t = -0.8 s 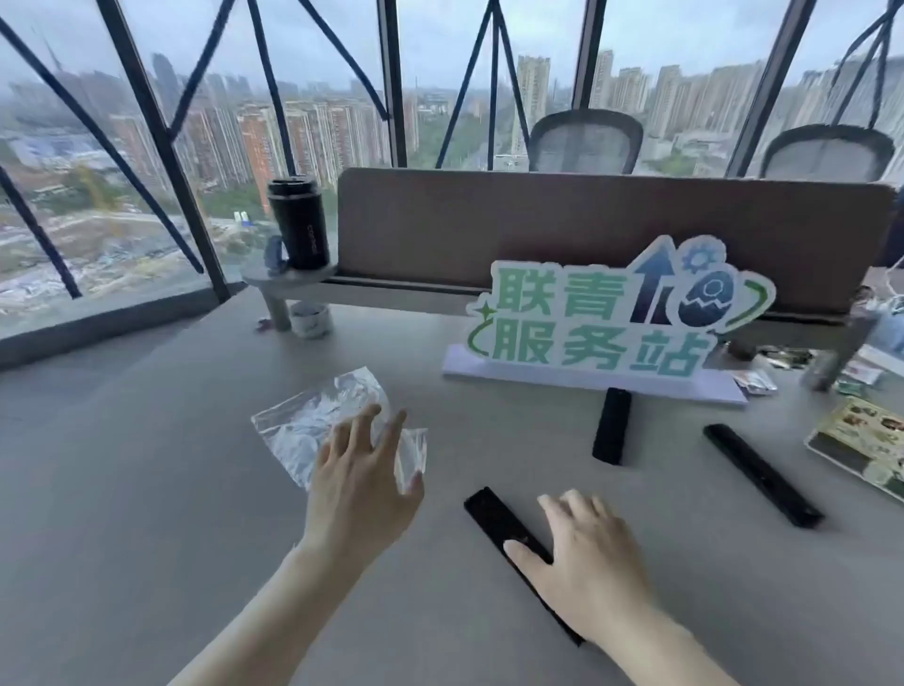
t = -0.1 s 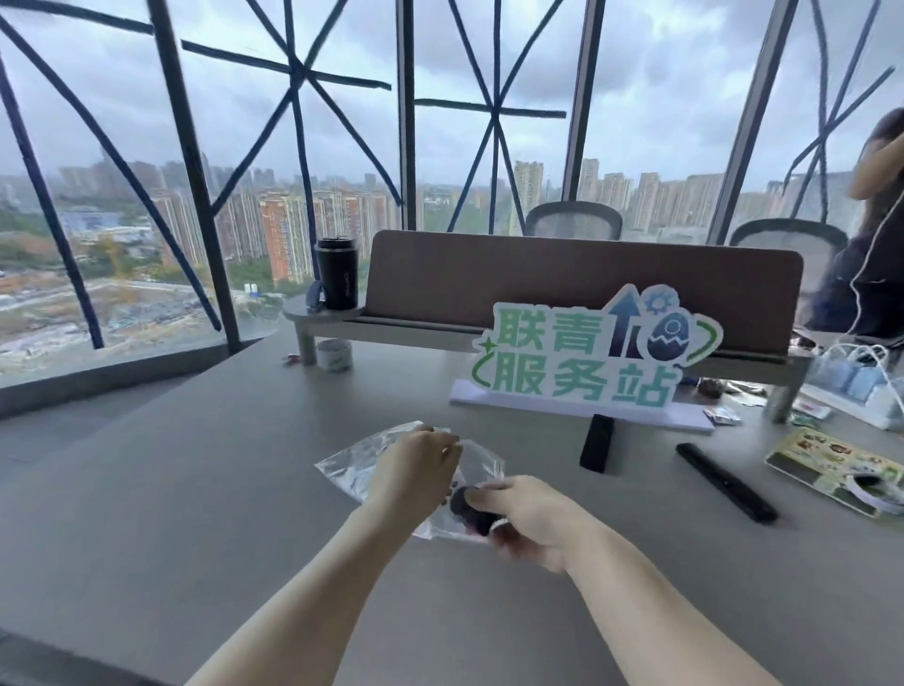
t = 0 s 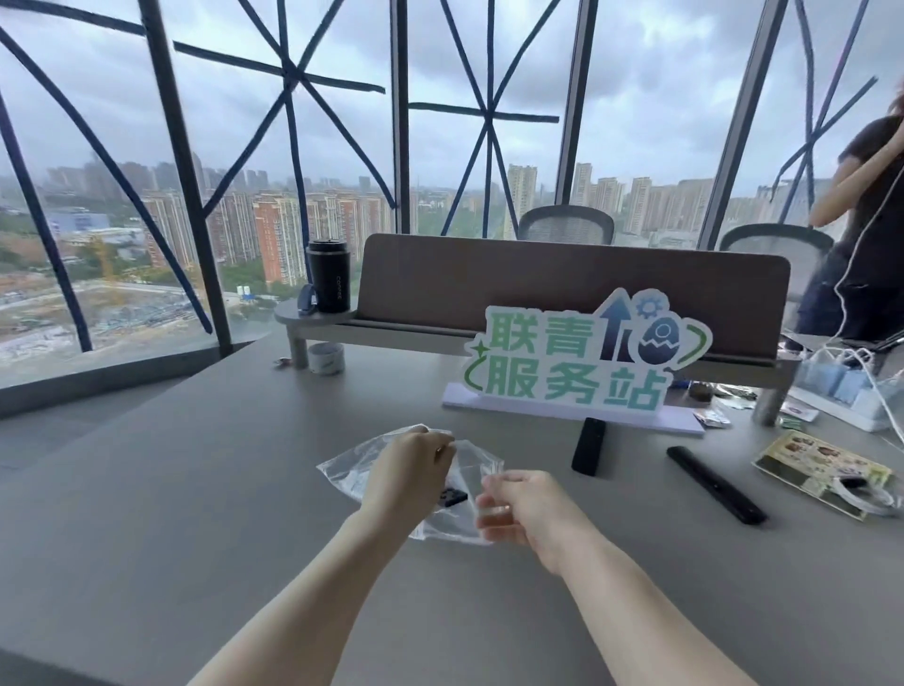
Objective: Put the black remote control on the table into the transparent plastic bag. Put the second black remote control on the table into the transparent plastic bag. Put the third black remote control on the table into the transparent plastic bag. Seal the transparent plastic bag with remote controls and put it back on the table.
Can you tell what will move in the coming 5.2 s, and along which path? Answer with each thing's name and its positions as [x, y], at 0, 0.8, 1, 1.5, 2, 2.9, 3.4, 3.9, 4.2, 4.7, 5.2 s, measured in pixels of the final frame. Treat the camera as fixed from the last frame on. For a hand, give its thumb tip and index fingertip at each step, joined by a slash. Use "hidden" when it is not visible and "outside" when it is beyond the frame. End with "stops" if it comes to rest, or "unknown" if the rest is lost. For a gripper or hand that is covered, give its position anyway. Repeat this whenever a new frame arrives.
transparent plastic zip bag: [410, 484] [428, 481] [433, 480] [449, 479] [458, 476] [423, 487] [415, 497] [482, 438] [505, 502] [515, 481] [538, 475]
black remote control: [428, 491] [428, 491] [428, 491] [428, 491] [428, 491] [428, 491] [428, 491] [491, 516] [493, 584] hidden hidden
black remote control: [589, 446] [589, 459] [570, 516] [508, 524] [494, 544] [494, 544] [494, 544] [463, 453] [513, 530] hidden hidden
black remote control: [716, 485] [716, 485] [716, 485] [716, 485] [716, 484] [507, 517] [488, 525] [460, 435] [510, 578] hidden hidden
left hand: [448, 443]/[450, 454] [464, 463]/[458, 488] [480, 449]/[475, 479] [512, 455]/[514, 473] [522, 452]/[525, 465] [488, 474]/[493, 480] [433, 572]/[457, 494] [399, 348]/[424, 343] [439, 348]/[455, 333] [447, 354]/[448, 345] [452, 354]/[452, 357]
right hand: [488, 490]/[477, 497] [593, 474]/[599, 494] [612, 534]/[634, 563] [579, 516]/[577, 542] [734, 511]/[746, 504] [520, 537]/[532, 506] [519, 493]/[522, 513] [580, 371]/[573, 392] [596, 362]/[605, 375] [595, 374]/[590, 374] [638, 344]/[632, 359]

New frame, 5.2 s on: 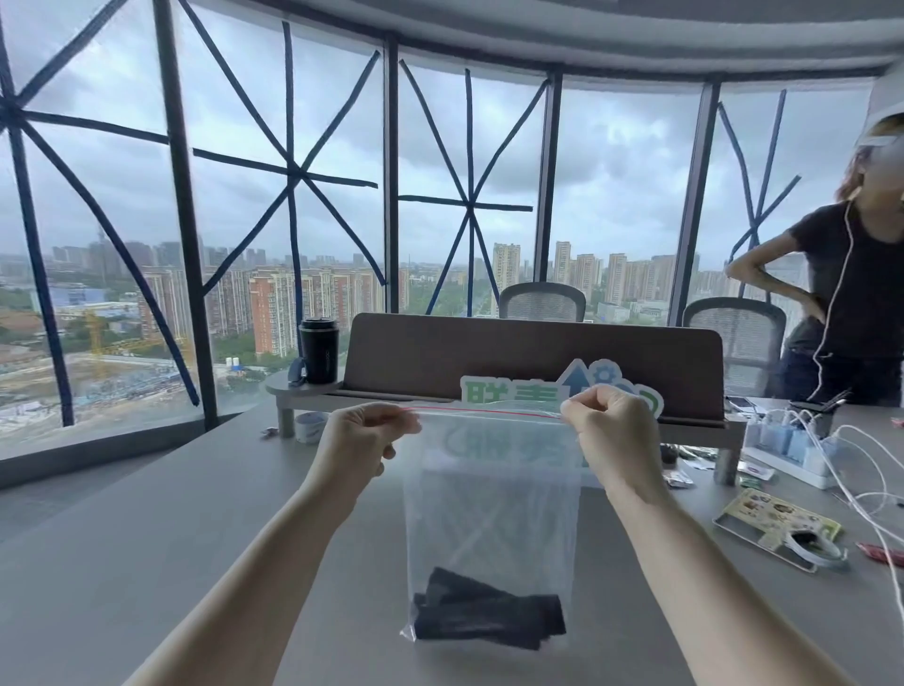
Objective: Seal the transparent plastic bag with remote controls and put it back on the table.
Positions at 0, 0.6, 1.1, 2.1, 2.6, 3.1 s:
transparent plastic zip bag: [490, 523] [496, 528] [488, 528] [397, 506] [317, 412] [282, 489]
left hand: [417, 419]/[418, 421] [454, 415]/[456, 415] [444, 415]/[452, 417] [323, 393]/[330, 390] [258, 367]/[257, 361] [207, 506]/[215, 494]
right hand: [571, 408]/[566, 420] [456, 409]/[467, 421] [464, 405]/[469, 419] [475, 397]/[502, 413] [364, 353]/[377, 364] [340, 490]/[341, 495]

